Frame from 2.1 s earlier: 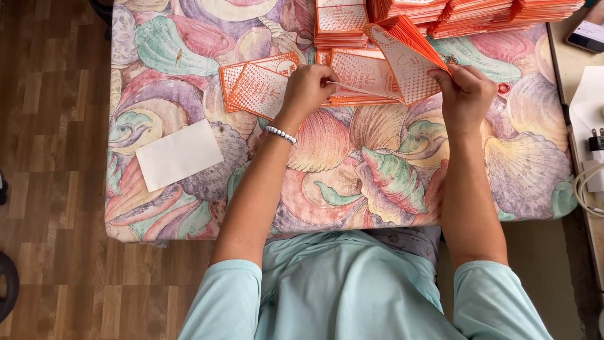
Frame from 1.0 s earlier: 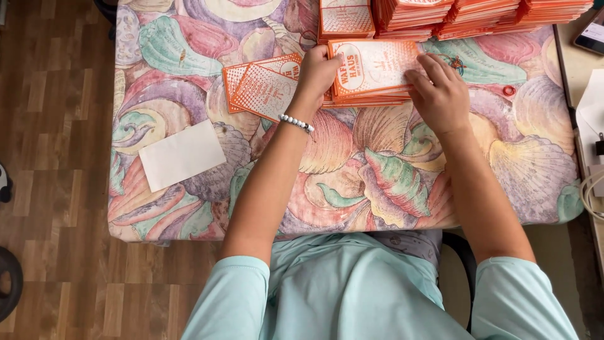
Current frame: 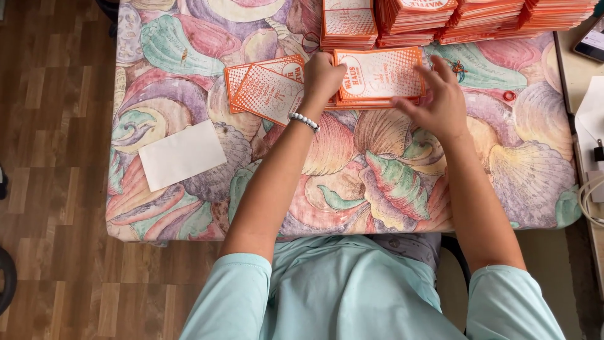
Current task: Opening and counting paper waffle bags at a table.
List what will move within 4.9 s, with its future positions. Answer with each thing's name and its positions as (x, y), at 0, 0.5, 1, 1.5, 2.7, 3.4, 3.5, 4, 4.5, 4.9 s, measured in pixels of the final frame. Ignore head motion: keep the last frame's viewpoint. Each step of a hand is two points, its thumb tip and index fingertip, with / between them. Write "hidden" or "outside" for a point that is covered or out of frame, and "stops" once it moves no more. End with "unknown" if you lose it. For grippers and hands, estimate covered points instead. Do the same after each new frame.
thick stack of orange and white waffle bags: (378, 76) (379, 81) (381, 89) (370, 87) (386, 78) (379, 80) stops
orange and white paper waffle bag: (270, 94) (270, 94) (270, 94) (270, 94) (270, 94) (270, 94) (270, 94) (284, 99) (271, 106) (270, 120)
left hand: (345, 66)/(332, 74) (340, 72)/(324, 55) (361, 87)/(356, 69) (337, 71)/(330, 58) (333, 43)/(353, 55) (354, 121)/(356, 59) (349, 121)/(357, 62) (303, 88)/(314, 55) (284, 130)/(289, 122) (296, 149)/(295, 142)
right hand: (391, 103)/(413, 64) (398, 62)/(432, 42) (397, 81)/(440, 47) (394, 102)/(420, 42) (427, 73)/(431, 70) (410, 75)/(406, 68) (409, 77)/(406, 70) (411, 71)/(421, 50) (384, 127)/(387, 107) (359, 155)/(362, 138)

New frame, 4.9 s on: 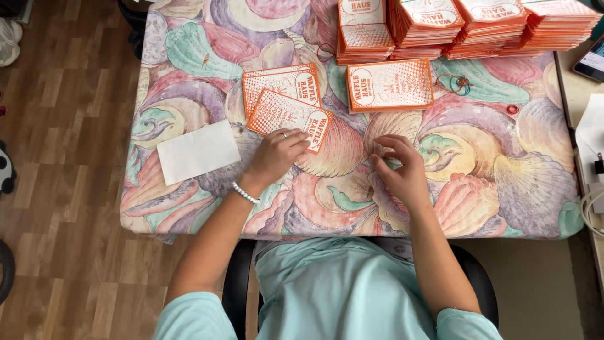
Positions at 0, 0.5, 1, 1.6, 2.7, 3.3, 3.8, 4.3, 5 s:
orange and white paper waffle bag: (290, 120) (342, 173) (350, 185) (364, 167) (499, 165) (383, 168) (371, 169) (426, 145) (408, 136)
orange and white paper waffle bag: hidden hidden hidden hidden (357, 179) (325, 192) (325, 192) (346, 174) (347, 187)
left hand: (309, 151)/(308, 144) (347, 169)/(337, 155) (343, 173)/(336, 148) (328, 163)/(322, 154) (308, 171)/(323, 171) (346, 162)/(342, 162) (336, 160)/(333, 155) (324, 169)/(319, 150) (323, 178)/(322, 168)
right hand: (371, 158)/(375, 142) (369, 166)/(375, 142) (381, 172)/(387, 169) (392, 170)/(401, 173) (551, 168)/(562, 164) (434, 157)/(434, 136) (416, 158)/(421, 155) (475, 139)/(480, 150) (458, 143)/(461, 135)

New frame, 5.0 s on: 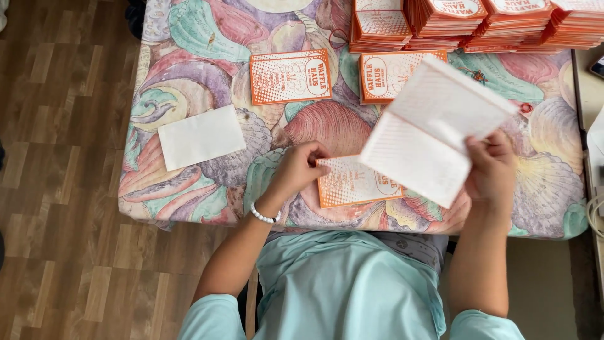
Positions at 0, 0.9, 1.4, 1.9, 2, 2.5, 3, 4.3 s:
orange and white paper waffle bag: (434, 132) (367, 206) stops
orange and white paper waffle bag: (357, 181) (322, 187) (322, 187) (322, 187) (322, 187) (322, 187) (322, 187) hidden
orange and white paper waffle bag: (291, 76) (301, 79) (359, 151) (371, 185) (372, 176) (401, 135) (417, 137) (356, 151)
left hand: (330, 171)/(330, 160) (278, 92)/(279, 82) (318, 143)/(312, 137) (340, 154)/(334, 145) (342, 150)/(331, 122) (341, 130)/(341, 123) (345, 123)/(342, 119) (302, 127)/(304, 127)
right hand: (470, 140)/(474, 132) (420, 144)/(418, 130) (445, 131)/(414, 123) (418, 167)/(428, 156) (419, 154)/(429, 150) (438, 130)/(450, 117) (474, 119)/(476, 121) (399, 127)/(409, 132)

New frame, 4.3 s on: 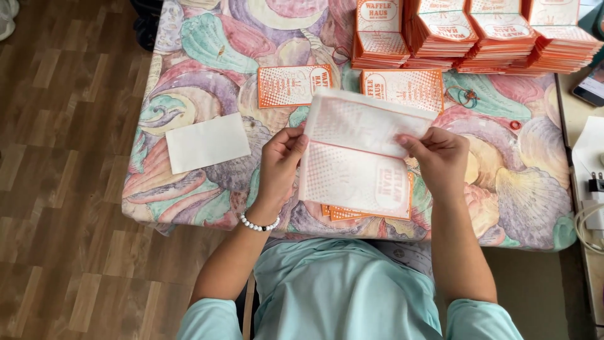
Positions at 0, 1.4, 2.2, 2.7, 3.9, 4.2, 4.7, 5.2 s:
orange and white paper waffle bag: (362, 153) (381, 167) (390, 201) stops
orange and white paper waffle bag: (293, 85) (293, 85) (294, 83) (349, 132) (385, 163) (339, 135) (345, 134) (371, 159)
left hand: (307, 134)/(308, 134) (315, 149)/(318, 150) (270, 99)/(274, 94) (313, 127)/(309, 122) (336, 152)/(336, 151) (298, 127)/(296, 132) (293, 134)/(293, 128) (314, 146)/(313, 149)
right hand: (398, 137)/(408, 142) (414, 167)/(422, 166) (431, 192)/(415, 180) (395, 140)/(402, 117) (420, 160)/(427, 152) (426, 173)/(433, 163) (424, 166)/(430, 143) (412, 158)/(414, 169)

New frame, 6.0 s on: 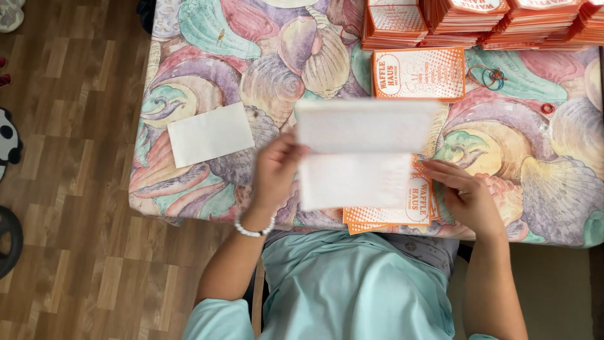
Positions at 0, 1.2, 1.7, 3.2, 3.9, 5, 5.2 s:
orange and white paper waffle bag: (361, 153) (381, 193) (379, 143) (377, 157) (382, 151) (420, 111) (432, 81)
left hand: (306, 147)/(307, 148) (345, 187)/(360, 173) (351, 147)/(342, 114) (351, 136)/(351, 131) (338, 126)/(343, 115) (378, 106)/(379, 109) (395, 82)/(391, 85)
right hand: (454, 192)/(424, 175) (393, 181)/(380, 163) (416, 144)/(437, 101) (409, 153)/(415, 146) (406, 153)/(416, 139) (466, 111)/(463, 125) (481, 82)/(475, 86)

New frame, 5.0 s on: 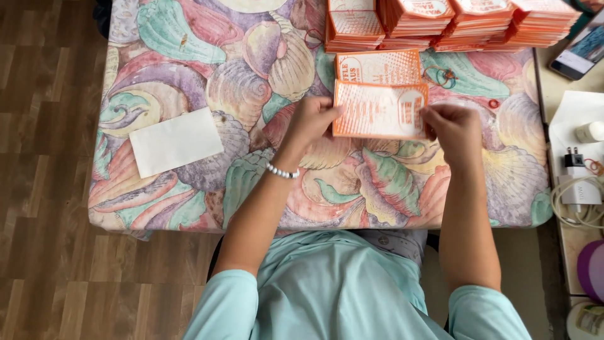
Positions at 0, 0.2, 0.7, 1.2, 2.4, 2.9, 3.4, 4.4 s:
thick stack of orange and white waffle bags: (378, 69) (378, 69) (378, 69) (390, 72) (369, 78) (383, 64) (373, 67) (313, 144)
orange and white paper waffle bag: (380, 110) (390, 82) (389, 65) (382, 71) hidden hidden hidden hidden
thin rubber band: hidden hidden hidden hidden (443, 64) (443, 64) (431, 78) (407, 108)
left hand: (341, 107)/(342, 110) (355, 84)/(352, 87) (351, 71)/(346, 72) (354, 75)/(344, 75) (332, 73)/(332, 77) (387, 98)/(374, 39) (363, 93)/(361, 79) (318, 155)/(312, 154)
right hand: (421, 109)/(420, 123) (432, 82)/(428, 86) (432, 62)/(429, 65) (401, 66)/(418, 63) (387, 110)/(395, 77) (387, 104)/(390, 82) (435, 71)/(448, 44) (412, 119)/(421, 86)

